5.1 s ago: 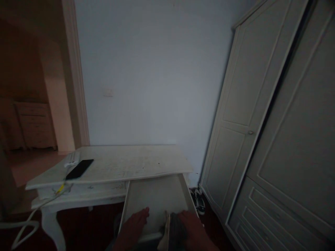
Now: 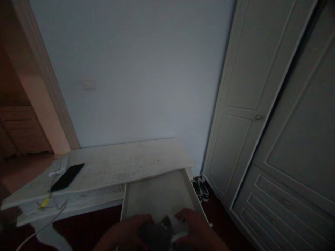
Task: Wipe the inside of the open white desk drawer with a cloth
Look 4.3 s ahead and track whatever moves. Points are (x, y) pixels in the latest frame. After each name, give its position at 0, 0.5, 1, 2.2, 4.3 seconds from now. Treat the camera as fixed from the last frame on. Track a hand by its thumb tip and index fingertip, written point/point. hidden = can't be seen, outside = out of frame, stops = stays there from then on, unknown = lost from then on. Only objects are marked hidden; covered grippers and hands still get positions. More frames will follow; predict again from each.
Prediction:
gray patterned cloth: (157, 234) (188, 204) (177, 185) hidden (155, 188)
left hand: (144, 250)/(153, 228) (178, 205)/(181, 195) (166, 183)/(167, 176) unknown
right hand: (176, 247)/(174, 218) (178, 237)/(180, 224) (178, 238)/(182, 228) (175, 220)/(180, 222) (177, 231)/(181, 230)

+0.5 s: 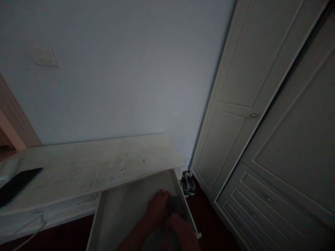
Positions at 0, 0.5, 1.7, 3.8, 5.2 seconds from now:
gray patterned cloth: (175, 207) (165, 186) hidden (140, 190) (139, 192)
left hand: (165, 209)/(168, 197) (152, 184)/(154, 176) unknown
right hand: (162, 249)/(165, 232) (162, 250)/(167, 237) (160, 230)/(166, 231) (161, 242)/(167, 239) (160, 234)/(166, 235)

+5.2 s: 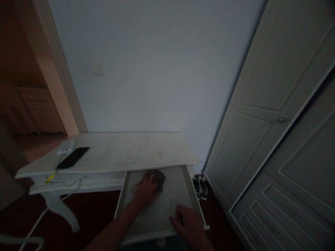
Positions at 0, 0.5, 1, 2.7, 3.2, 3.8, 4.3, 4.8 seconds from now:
gray patterned cloth: (154, 181) (167, 178) (176, 178) hidden (180, 195) (161, 216) (170, 210) (171, 207)
left hand: (152, 191)/(156, 185) (161, 183)/(167, 174) (176, 181)/(180, 170) unknown
right hand: (171, 217)/(176, 221) (172, 221)/(176, 222) (174, 224)/(176, 222) (178, 211)/(176, 210) (179, 206)/(176, 208) (180, 203)/(184, 211) (176, 198)/(177, 200) (169, 220)/(173, 193)

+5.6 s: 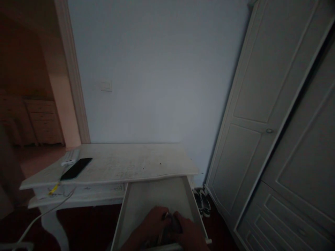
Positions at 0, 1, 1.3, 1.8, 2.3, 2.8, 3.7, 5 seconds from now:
gray patterned cloth: (170, 227) (166, 215) (155, 210) (150, 204) (150, 205) (149, 207) (147, 206) (173, 197)
left hand: (168, 219)/(168, 221) (162, 214)/(159, 207) (154, 219)/(154, 199) (148, 211)/(151, 196) (144, 213)/(155, 199) (143, 211)/(153, 198) (140, 212)/(149, 196) (178, 206)/(182, 190)
right hand: (171, 237)/(172, 217) (174, 234)/(173, 210) (172, 229)/(173, 217) (173, 230)/(173, 223) (174, 230)/(174, 225) (174, 230)/(174, 227) (174, 229)/(175, 229) unknown

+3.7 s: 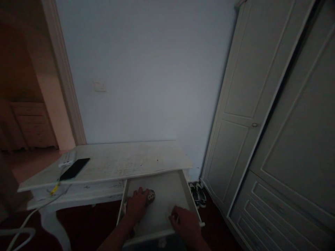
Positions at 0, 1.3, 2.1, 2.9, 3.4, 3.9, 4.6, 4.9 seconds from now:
gray patterned cloth: (146, 199) (170, 190) (161, 215) (149, 203) (149, 205) (150, 207) (153, 216) (154, 215)
left hand: (139, 205)/(148, 191) (175, 198)/(178, 184) (167, 225)/(168, 213) (142, 213)/(150, 194) (143, 217)/(150, 195) (143, 220)/(150, 197) (149, 231)/(155, 205) (152, 226)/(155, 203)

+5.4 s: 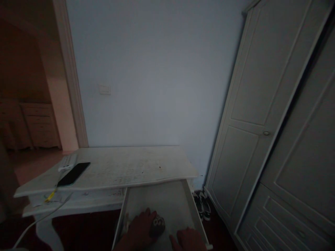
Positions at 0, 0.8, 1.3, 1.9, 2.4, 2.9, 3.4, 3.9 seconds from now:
gray patterned cloth: (154, 227) (147, 213) (155, 217) (154, 196) (169, 191) (181, 213) (154, 218) hidden
left hand: (154, 243)/(155, 213) (146, 219)/(149, 202) (157, 223)/(158, 206) (157, 199)/(157, 190) (171, 196)/(173, 186) (185, 223)/(187, 209) (152, 223)/(159, 212) unknown

